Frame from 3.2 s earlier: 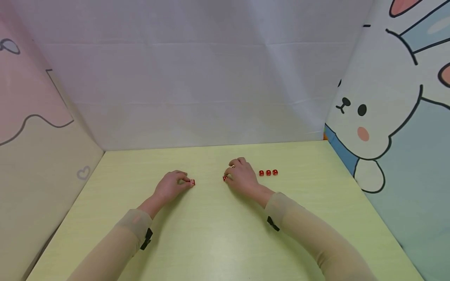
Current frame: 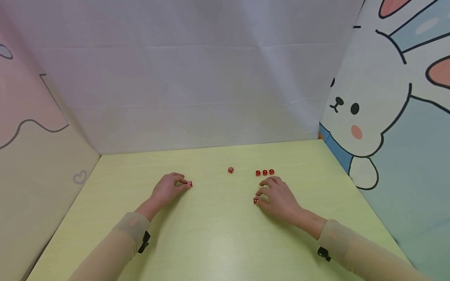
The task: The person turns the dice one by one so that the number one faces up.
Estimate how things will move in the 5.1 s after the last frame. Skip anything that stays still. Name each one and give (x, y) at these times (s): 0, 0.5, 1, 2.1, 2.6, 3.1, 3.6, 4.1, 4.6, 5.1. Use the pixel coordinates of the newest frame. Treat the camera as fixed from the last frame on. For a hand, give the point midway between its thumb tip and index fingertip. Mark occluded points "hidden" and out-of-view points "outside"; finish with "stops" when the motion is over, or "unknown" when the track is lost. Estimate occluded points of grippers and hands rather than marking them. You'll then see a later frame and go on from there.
red die: (256, 201) (256, 201) (256, 201) (256, 197) (254, 189) (254, 187) (252, 195) (252, 202) stops
right hand: (257, 200) (258, 200) (258, 200) (256, 198) (254, 190) (255, 187) (253, 195) (253, 202) stops

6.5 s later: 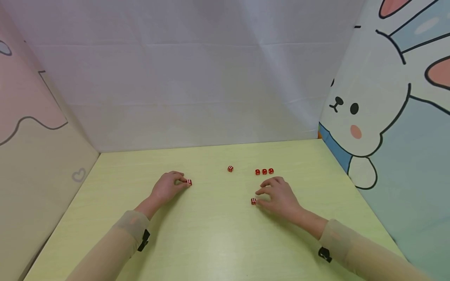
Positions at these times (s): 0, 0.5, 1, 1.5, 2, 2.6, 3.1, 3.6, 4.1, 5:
red die: (253, 201) (253, 201) (253, 202) (253, 202) (249, 191) (249, 191) (248, 201) (251, 201) stops
right hand: (256, 199) (255, 201) (253, 202) (253, 202) (250, 193) (250, 192) (250, 202) (252, 203) (254, 204) (256, 199)

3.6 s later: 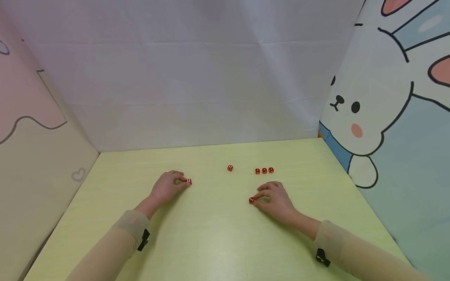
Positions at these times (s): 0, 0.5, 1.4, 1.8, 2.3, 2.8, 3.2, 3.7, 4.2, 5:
red die: (251, 201) (253, 201) (253, 200) (253, 200) (252, 200) (252, 200) (252, 190) (254, 186) (253, 196) (254, 197)
right hand: (253, 203) (255, 203) (257, 199) (257, 200) (253, 201) (253, 201) (253, 191) (255, 187) (255, 197) (256, 199)

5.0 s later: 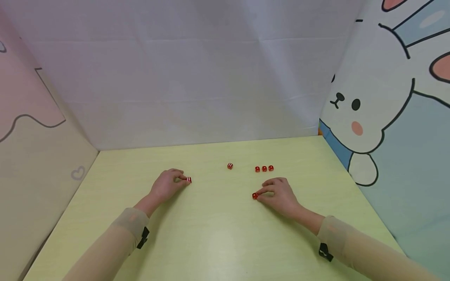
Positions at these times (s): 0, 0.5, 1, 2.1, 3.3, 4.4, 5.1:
red die: (255, 196) (256, 196) (255, 196) (265, 190) (279, 167) stops
right hand: (256, 198) (258, 198) (257, 196) (265, 192) (280, 167) (281, 166) (271, 168)

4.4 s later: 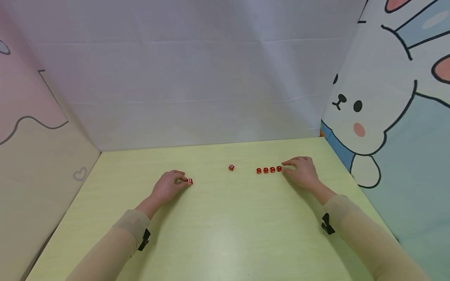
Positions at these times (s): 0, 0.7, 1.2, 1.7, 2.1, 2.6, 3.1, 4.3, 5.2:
red die: (231, 167) (231, 167) (231, 167) (231, 167) (231, 167) (231, 167) (230, 167) (258, 194) (257, 195)
right hand: (282, 167) (272, 168) (240, 172) (234, 163) (232, 165) (232, 167) (231, 168) (258, 196) (259, 196)

